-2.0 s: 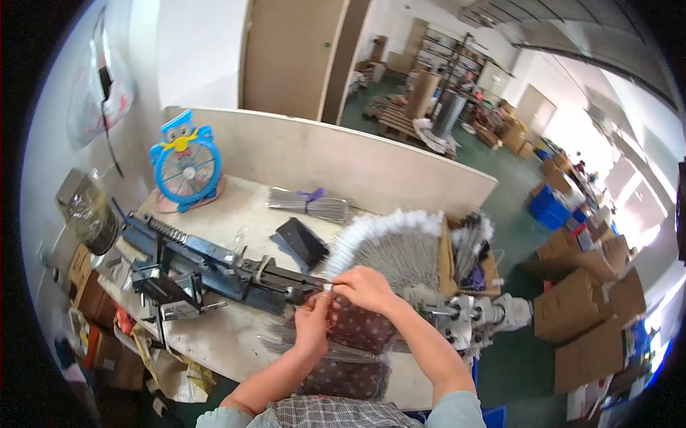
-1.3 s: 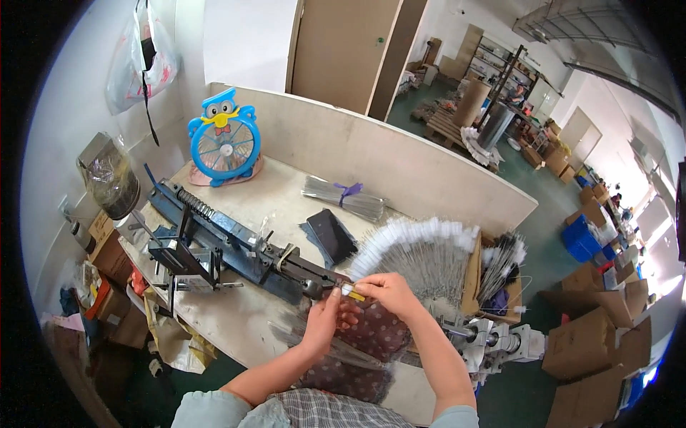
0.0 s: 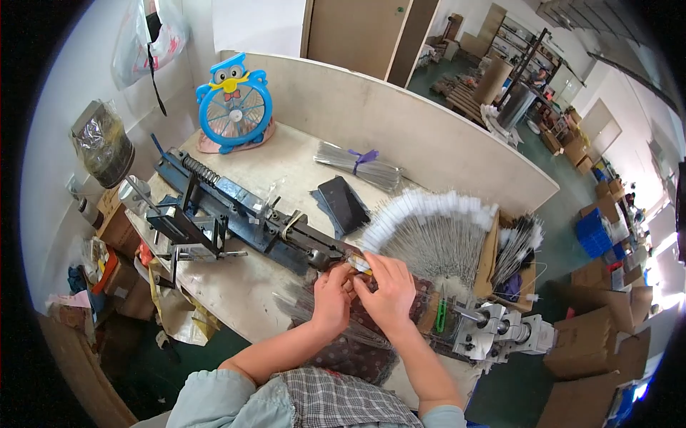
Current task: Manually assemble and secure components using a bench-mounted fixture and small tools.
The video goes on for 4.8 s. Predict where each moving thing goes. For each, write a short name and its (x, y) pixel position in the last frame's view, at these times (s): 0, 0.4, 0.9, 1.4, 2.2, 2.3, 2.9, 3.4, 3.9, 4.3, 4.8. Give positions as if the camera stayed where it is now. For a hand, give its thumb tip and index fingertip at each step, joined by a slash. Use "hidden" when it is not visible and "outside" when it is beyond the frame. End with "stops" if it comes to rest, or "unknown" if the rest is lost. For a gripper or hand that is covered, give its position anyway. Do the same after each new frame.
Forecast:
small yellow comb tool: (367, 272) hidden hidden hidden hidden hidden (354, 275) (350, 270) hidden hidden hidden
left hand: (346, 266)/(355, 266) (353, 267)/(357, 266) (353, 270)/(354, 265) (347, 267)/(354, 265) (337, 264)/(352, 261) (327, 260)/(350, 261) (333, 269)/(341, 262) (237, 253)/(248, 248) (293, 245)/(303, 240) (335, 266)/(345, 260) (338, 281)/(346, 276)
right hand: (360, 276)/(368, 258) (370, 278)/(374, 264) (368, 278)/(368, 265) (367, 276)/(370, 265) (366, 278)/(373, 264) (372, 280)/(380, 265) (381, 305)/(384, 299) (376, 336)/(382, 327) (379, 335)/(383, 327) (372, 326)/(375, 314) (374, 330)/(376, 319)

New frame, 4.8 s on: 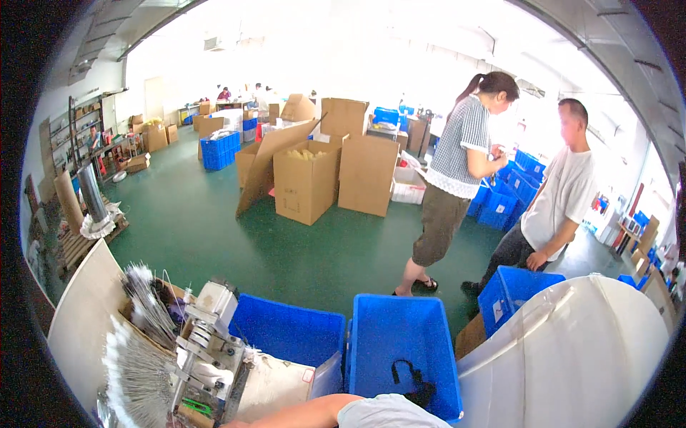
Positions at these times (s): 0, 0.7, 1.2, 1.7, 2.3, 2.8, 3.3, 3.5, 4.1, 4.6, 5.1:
left hand: outside outside/(157, 421) (182, 425)/(164, 417) (166, 425)/(158, 419) (157, 411)/(155, 406) (158, 414)/(148, 405) outside outside (157, 416)/(163, 416) (159, 421)/(162, 419) outside
right hand: outside outside outside outside outside outside outside/(191, 426) (172, 401)/(169, 397) (168, 399)/(166, 395) (178, 422)/(172, 415) (174, 417)/(176, 413)

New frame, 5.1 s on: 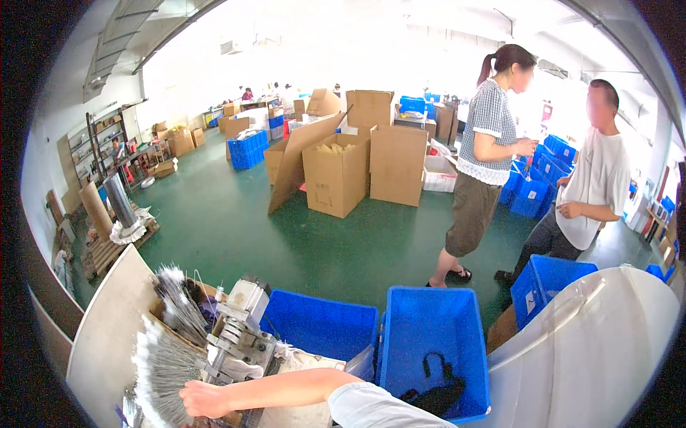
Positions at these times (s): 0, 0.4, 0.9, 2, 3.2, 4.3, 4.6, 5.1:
left hand: outside/(187, 427) outside unknown
right hand: (201, 415)/(203, 411) outside outside outside outside outside outside outside

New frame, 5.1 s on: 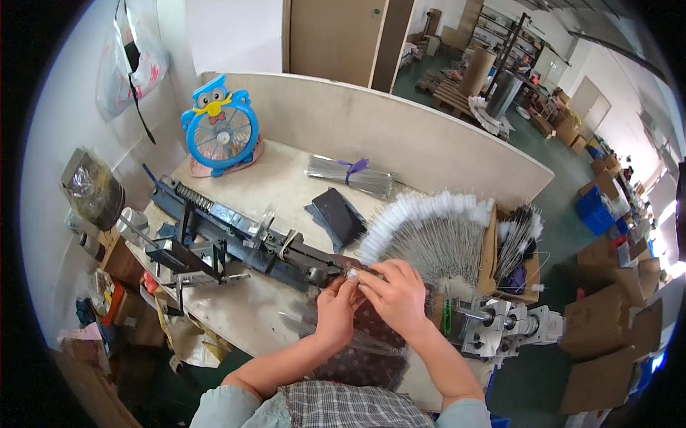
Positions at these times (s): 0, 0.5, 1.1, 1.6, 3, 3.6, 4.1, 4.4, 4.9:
left hand: (353, 280)/(358, 278) (353, 281)/(359, 276) (356, 279)/(358, 280) (349, 280)/(354, 278) (308, 264)/(336, 265) (283, 292)/(284, 276) unknown
right hand: (367, 288)/(367, 275) (369, 290)/(365, 274) (371, 289)/(371, 275) (366, 288)/(366, 275) (375, 293)/(380, 292) (380, 343)/(383, 341) (393, 348)/(395, 343) (491, 380)/(495, 375) (533, 383)/(548, 380)

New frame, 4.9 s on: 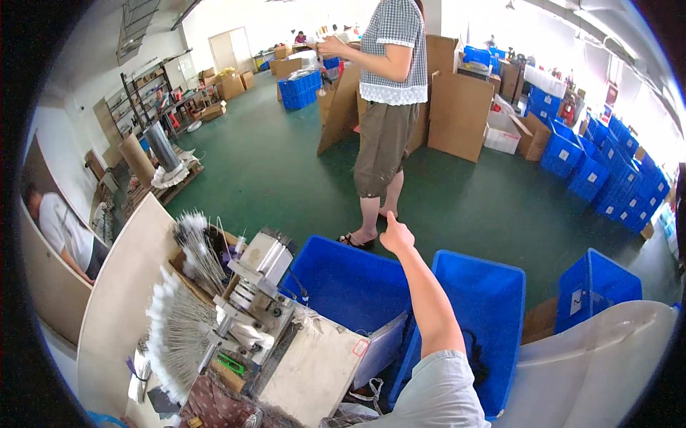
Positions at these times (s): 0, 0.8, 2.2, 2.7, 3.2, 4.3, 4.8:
left hand: outside outside outside (196, 420)/(194, 413) (200, 383)/(190, 368) (192, 366)/(191, 363) (192, 360)/(189, 355)
right hand: (385, 235)/(392, 211) (394, 227)/(402, 207) (275, 395)/(261, 388) outside outside outside (249, 425)/(255, 422)

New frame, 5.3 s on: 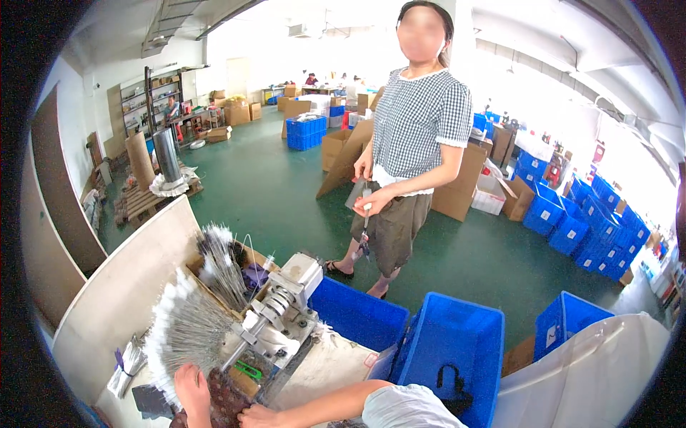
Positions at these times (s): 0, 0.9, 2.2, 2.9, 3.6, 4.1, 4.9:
left hand: (198, 377)/(194, 370) (220, 419)/(214, 413) (203, 367)/(210, 363) (199, 395)/(204, 391) outside outside outside
right hand: outside/(255, 427) (258, 400)/(256, 394) (218, 363)/(222, 361) (217, 385)/(219, 382) outside/(178, 427) (180, 426)/(175, 423) (202, 422)/(193, 420)

